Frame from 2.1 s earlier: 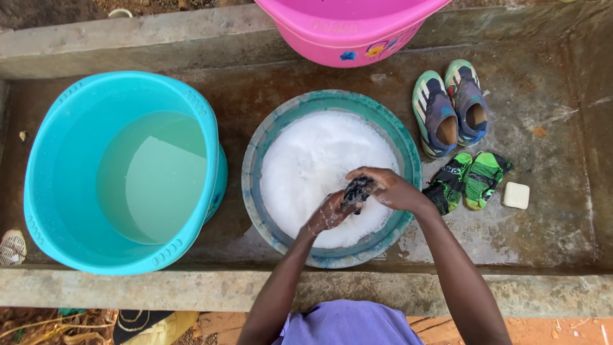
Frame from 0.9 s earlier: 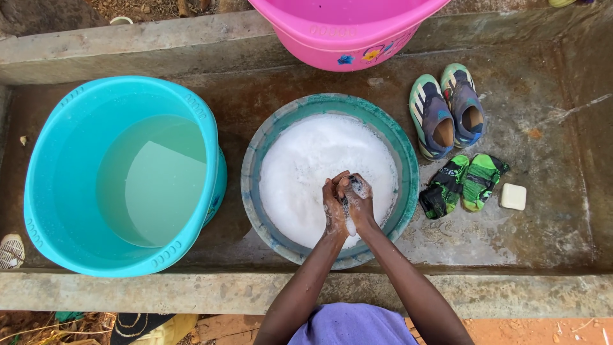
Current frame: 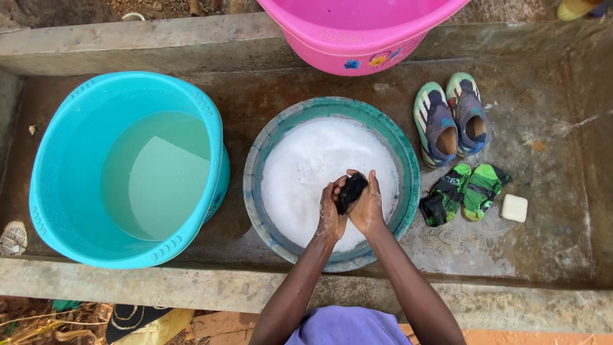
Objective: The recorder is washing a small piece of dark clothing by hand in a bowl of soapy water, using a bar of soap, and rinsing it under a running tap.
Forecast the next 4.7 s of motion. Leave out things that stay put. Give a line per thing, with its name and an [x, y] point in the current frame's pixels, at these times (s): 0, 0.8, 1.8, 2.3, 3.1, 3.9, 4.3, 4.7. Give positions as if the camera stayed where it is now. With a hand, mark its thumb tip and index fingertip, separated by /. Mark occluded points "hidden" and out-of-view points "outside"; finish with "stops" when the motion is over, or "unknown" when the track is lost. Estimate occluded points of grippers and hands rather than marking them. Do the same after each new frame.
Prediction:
black sock: [351, 192] [297, 225] [172, 211] [174, 186] stops
left hand: [329, 183]/[344, 178] [289, 217]/[299, 202] [171, 214]/[174, 198] [245, 212]/[257, 202] [310, 200]/[308, 194] [299, 198]/[315, 197] [303, 192]/[323, 192] [318, 183]/[325, 190]
right hand: [373, 170]/[349, 174] [320, 209]/[309, 191] [214, 198]/[216, 183] [275, 198]/[271, 187] [330, 209]/[329, 193] [317, 212]/[318, 193] [308, 225]/[309, 219] [348, 184]/[345, 177]

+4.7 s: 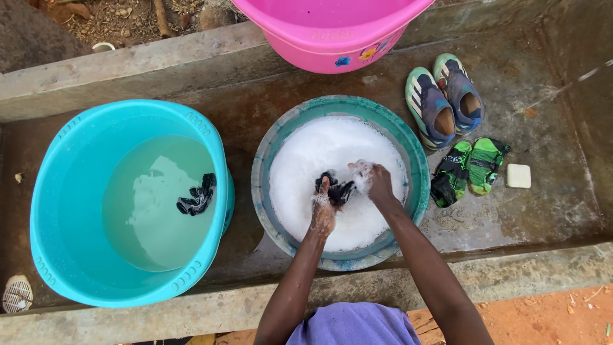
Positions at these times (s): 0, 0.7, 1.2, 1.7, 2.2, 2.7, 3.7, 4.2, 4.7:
black sock: [336, 190] [332, 188] [333, 188] [347, 196] [343, 192] [339, 201] [337, 190] [341, 205] [347, 200]
left hand: [326, 178]/[334, 183] [325, 193]/[311, 180] [331, 191]/[320, 176] [351, 205]/[337, 181] [325, 189]/[323, 176] [323, 184]/[319, 174] [328, 183]/[338, 179] [328, 184]/[339, 182] [333, 179]/[343, 181]
right hand: [355, 174]/[350, 168] [348, 207]/[342, 192] [335, 201]/[339, 196] [346, 185]/[350, 191] [354, 181]/[351, 176] [356, 211]/[349, 205] [333, 202]/[338, 192] [340, 198]/[341, 195] [349, 184]/[345, 172]

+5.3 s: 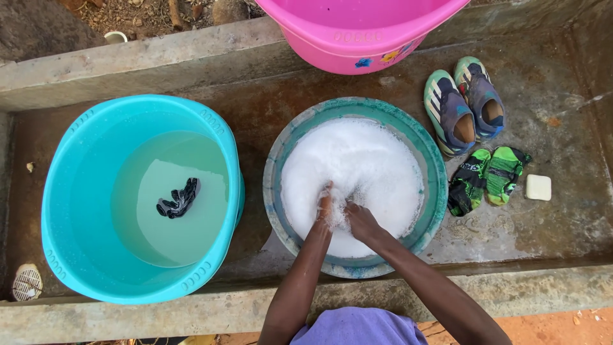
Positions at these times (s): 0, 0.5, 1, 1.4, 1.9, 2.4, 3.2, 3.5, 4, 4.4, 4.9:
black sock: [347, 198] [344, 196] [348, 203] [347, 209] [353, 204] [339, 194] [352, 200] [353, 196] [361, 199] [384, 193] [367, 181]
left hand: [330, 177]/[327, 173] [338, 187]/[347, 192] [333, 182]/[346, 184] [318, 181]/[330, 176] [319, 182]/[328, 181] [324, 188]/[332, 187] [338, 190]/[345, 189] [351, 193]/[347, 197] [305, 182]/[310, 188] [328, 183]/[326, 182] [367, 211]/[366, 201]
right hand: [350, 214]/[346, 206] [345, 207]/[351, 202] [359, 193]/[359, 183] [358, 215]/[350, 209] [348, 208]/[340, 193] [349, 195]/[354, 177] [354, 186]/[354, 175] [364, 180]/[364, 176] [379, 183]/[384, 169] [411, 175]/[416, 161] [378, 172]/[383, 159]

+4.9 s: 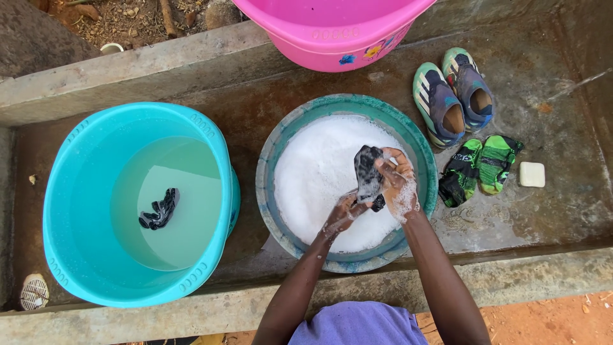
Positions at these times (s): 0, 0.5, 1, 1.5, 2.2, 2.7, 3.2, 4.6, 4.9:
black sock: [369, 176] [356, 193] [355, 185] [344, 192] [344, 184] [337, 176] [334, 192] [353, 180] [341, 196]
left hand: [370, 206]/[368, 197] [343, 185]/[344, 184] [336, 181]/[336, 176] [336, 185]/[329, 187] [332, 183]/[330, 181] [328, 179]/[331, 175] [327, 171]/[339, 170] [325, 182]/[331, 181] [337, 188]/[343, 175]
right hand: [379, 166]/[383, 153] [368, 193]/[363, 182] [354, 178]/[360, 171] [344, 183]/[349, 178] [358, 173]/[353, 162] [345, 173]/[344, 168] [335, 216]/[331, 215] [374, 168]/[367, 165] [354, 187]/[344, 186]

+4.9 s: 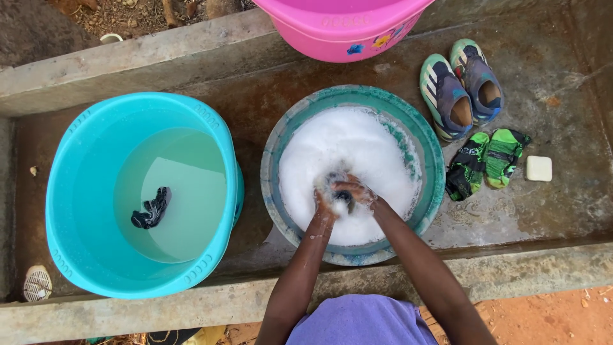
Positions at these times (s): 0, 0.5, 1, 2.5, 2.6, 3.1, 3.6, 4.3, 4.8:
black sock: [343, 195] [350, 175] hidden [349, 185] [349, 185] [346, 186] [332, 182] [258, 201] [205, 213]
left hand: [339, 187]/[345, 174] [326, 173]/[336, 171] [324, 173]/[326, 170] [330, 167]/[356, 169] [330, 167]/[357, 170] [334, 172]/[354, 172] [315, 177]/[323, 165] [249, 213]/[245, 197] [188, 231]/[184, 214]
right hand: [355, 185]/[345, 184] [362, 159]/[353, 162] [347, 172]/[345, 165] [345, 172]/[347, 179] [346, 170]/[348, 177] [349, 169]/[342, 180] [356, 166]/[329, 160] [272, 206]/[260, 184] [213, 214]/[205, 196]

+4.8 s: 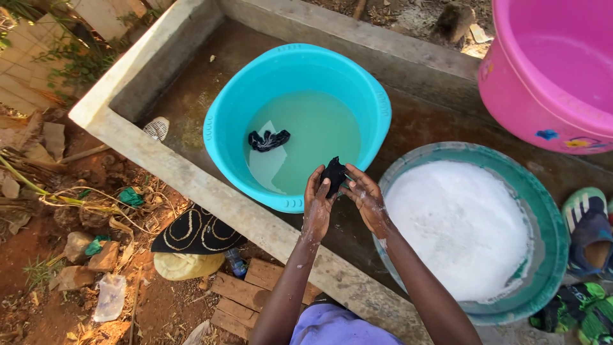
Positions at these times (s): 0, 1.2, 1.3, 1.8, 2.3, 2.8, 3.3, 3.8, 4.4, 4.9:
black sock: [333, 176] [313, 148] [313, 148] [313, 148] [313, 148] [313, 148] [313, 148] [313, 148] hidden hidden
left hand: [326, 179]/[323, 166] [318, 143]/[319, 135] [328, 149]/[330, 141] [389, 201]/[394, 196] [451, 242]/[454, 238] [490, 268]/[493, 261] [492, 264]/[497, 260] [507, 267]/[510, 264] [591, 317]/[589, 310] [561, 270]/[551, 256]
right hand: [352, 182]/[347, 165] [347, 146]/[342, 135] [358, 150]/[353, 139] [420, 210]/[416, 197] [492, 266]/[486, 249] [533, 292]/[523, 273] [529, 286]/[525, 272] [550, 287]/[544, 272] outside/[606, 314] [582, 288]/[574, 275]

